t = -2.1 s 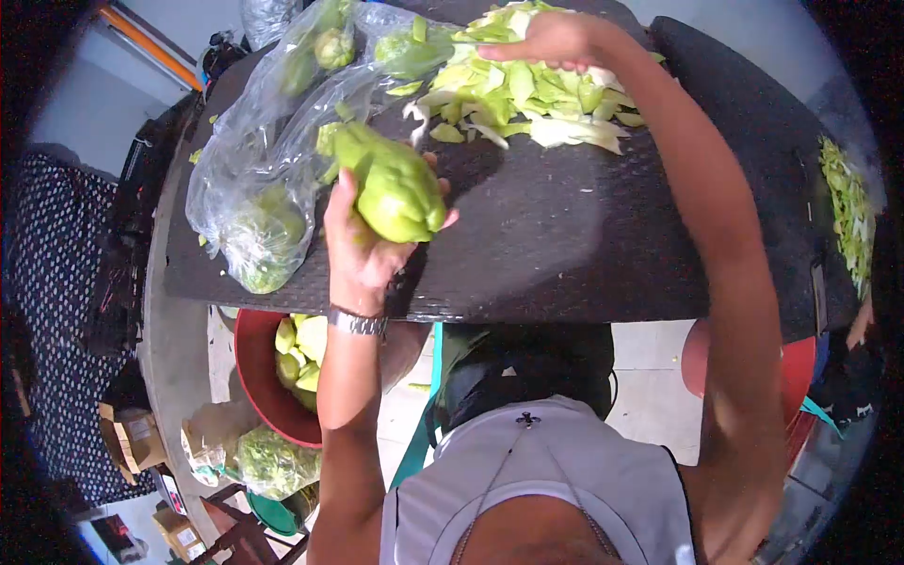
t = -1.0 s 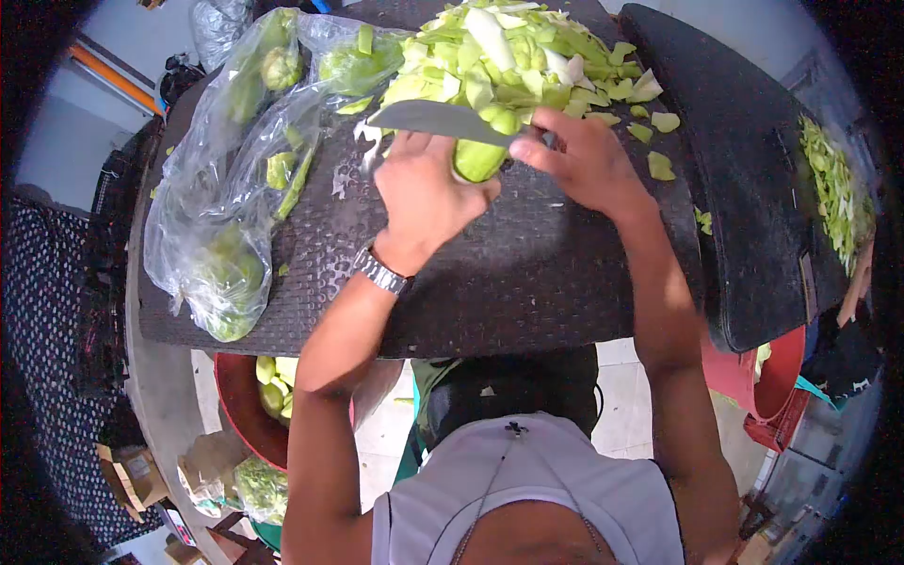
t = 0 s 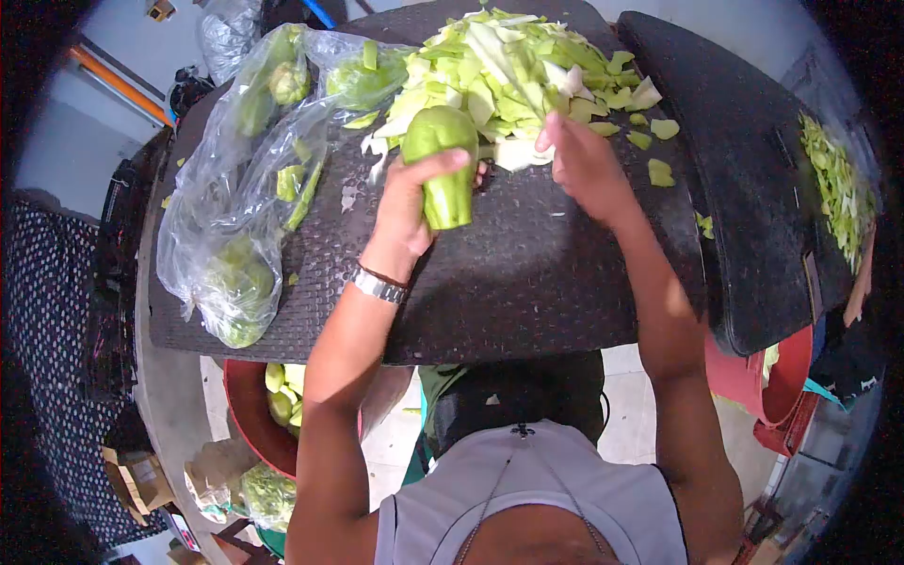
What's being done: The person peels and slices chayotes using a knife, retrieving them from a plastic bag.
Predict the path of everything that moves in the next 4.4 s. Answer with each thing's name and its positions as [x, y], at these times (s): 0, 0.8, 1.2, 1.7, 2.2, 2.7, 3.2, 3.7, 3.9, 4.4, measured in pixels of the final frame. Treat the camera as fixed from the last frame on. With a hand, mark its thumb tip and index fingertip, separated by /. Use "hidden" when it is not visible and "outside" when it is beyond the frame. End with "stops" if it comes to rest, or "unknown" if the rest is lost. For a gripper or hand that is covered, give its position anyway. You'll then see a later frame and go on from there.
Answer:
green chayote: [442, 158] [488, 167] [480, 184] [489, 189] [447, 163] [493, 183] [485, 190] [450, 157] [483, 190] [459, 168]
large kitchen knife: [520, 90] [502, 116] [482, 161] [458, 160] [519, 89] [473, 190] [537, 119] [539, 89] [551, 84] [449, 175]
left hand: [462, 155]/[459, 130] [518, 208]/[476, 133] [505, 211]/[483, 144] [508, 224]/[483, 143] [399, 120]/[451, 119] [516, 228]/[473, 143] [521, 230]/[473, 136] [390, 153]/[483, 126] [502, 214]/[509, 161] [495, 196]/[453, 137]
right hand: [540, 121]/[545, 146] [536, 155]/[553, 148] [525, 187]/[553, 164] [507, 186]/[536, 170] [555, 120]/[573, 147] [517, 214]/[541, 179] [560, 142]/[582, 140] [571, 119]/[581, 132] [584, 108]/[574, 162] [495, 201]/[537, 177]

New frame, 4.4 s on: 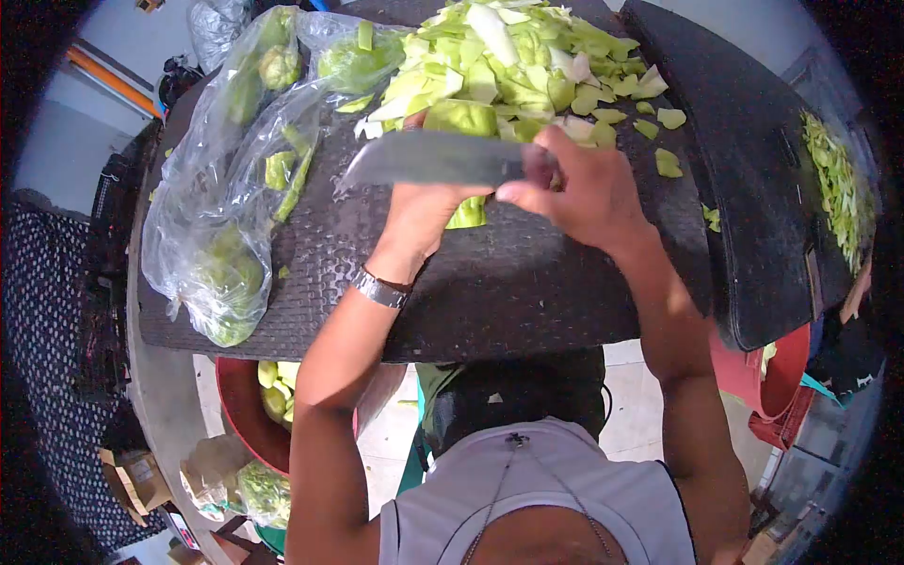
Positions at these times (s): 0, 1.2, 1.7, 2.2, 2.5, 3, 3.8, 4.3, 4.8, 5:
green chayote: [462, 153] [468, 154] [473, 162] [449, 163] [453, 161] [442, 153] [448, 162] [461, 164] [475, 185] [477, 186]
large kitchen knife: [452, 160] [495, 91] [521, 65] [536, 56] [519, 65] [424, 205] [472, 171] [500, 93] [447, 154] [461, 151]
left hand: [502, 183]/[455, 120] [501, 188]/[500, 136] [506, 201]/[506, 127] [395, 104]/[486, 110] [401, 108]/[463, 107] [403, 118]/[453, 116] [410, 118]/[459, 119] [419, 116]/[477, 120] [457, 172]/[477, 136] [463, 172]/[483, 133]
right hand: [504, 189]/[547, 163] [534, 138]/[554, 138] [555, 110]/[566, 129] [566, 94]/[577, 133] [548, 99]/[556, 151] [477, 226]/[512, 190] [504, 197]/[545, 156] [533, 125]/[551, 175] [507, 193]/[538, 177] [522, 177]/[543, 161]

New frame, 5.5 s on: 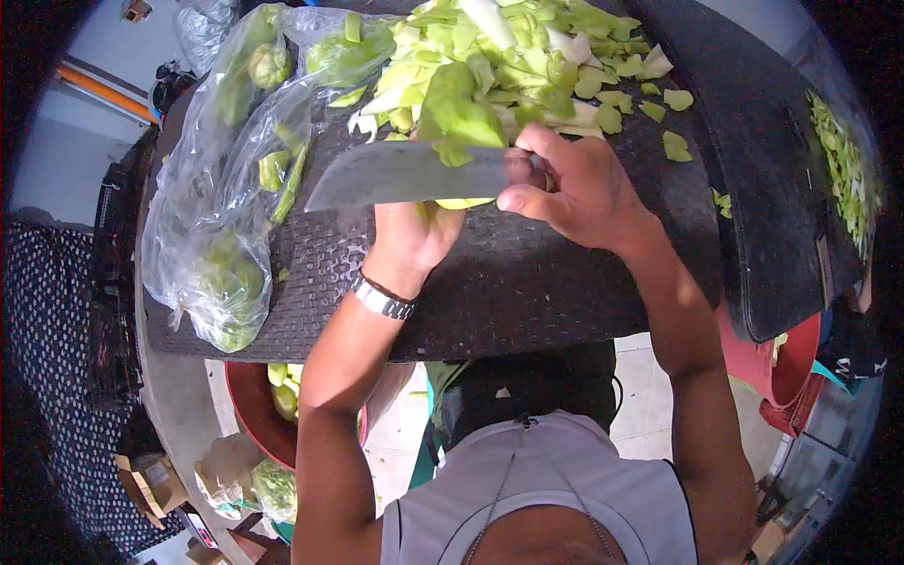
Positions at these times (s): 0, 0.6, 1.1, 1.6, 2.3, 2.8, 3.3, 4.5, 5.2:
green chayote: [459, 130] [479, 176] [476, 171] [450, 148] [455, 145] [444, 137] [447, 151] [450, 135] [450, 132]
large kitchen knife: [431, 172] [451, 152] [483, 117] [468, 94] [551, 63] [413, 179] [459, 100] [421, 193] [421, 185]
left hand: [405, 144]/[438, 123] [445, 165]/[476, 123] [449, 161]/[489, 120] [400, 114]/[450, 92] [402, 104]/[473, 91] [400, 112]/[445, 105] [385, 104]/[442, 96] [399, 113]/[456, 101] [400, 110]/[453, 98]
right hand: [504, 200]/[527, 162] [519, 181]/[546, 158] [534, 146]/[558, 122] [517, 131]/[550, 140] [581, 92]/[604, 103] [475, 212]/[514, 181] [508, 158]/[534, 131] [489, 221]/[519, 158] [488, 221]/[517, 158]

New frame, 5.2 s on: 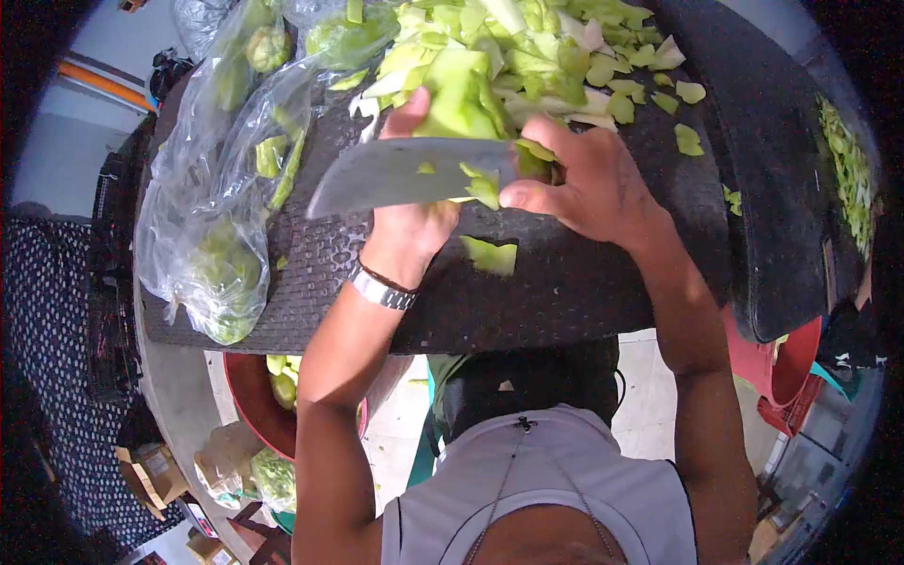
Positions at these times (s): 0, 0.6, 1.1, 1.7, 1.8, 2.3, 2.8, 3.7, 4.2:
green chayote: [458, 116] [443, 134] [528, 178] [466, 125] [467, 132] [476, 164] [456, 134] [381, 111] [369, 112]
large kitchen knife: [427, 171] [510, 86] [529, 26] [433, 180] [432, 199] [489, 70] [420, 161] [435, 156] [438, 151]
left hand: [405, 91]/[461, 80] [385, 82]/[433, 72] [504, 120]/[537, 129] [431, 86]/[476, 87] [430, 87]/[480, 89] [435, 96]/[507, 110] [384, 95]/[446, 84] [335, 95]/[377, 80] [328, 91]/[372, 78]
right hand: [497, 210]/[527, 145] [547, 123]/[585, 104] [565, 79]/[592, 94] [501, 221]/[535, 151] [501, 232]/[533, 157] [532, 125]/[577, 94] [496, 199]/[528, 153] [490, 258]/[518, 146] [498, 234]/[535, 182]

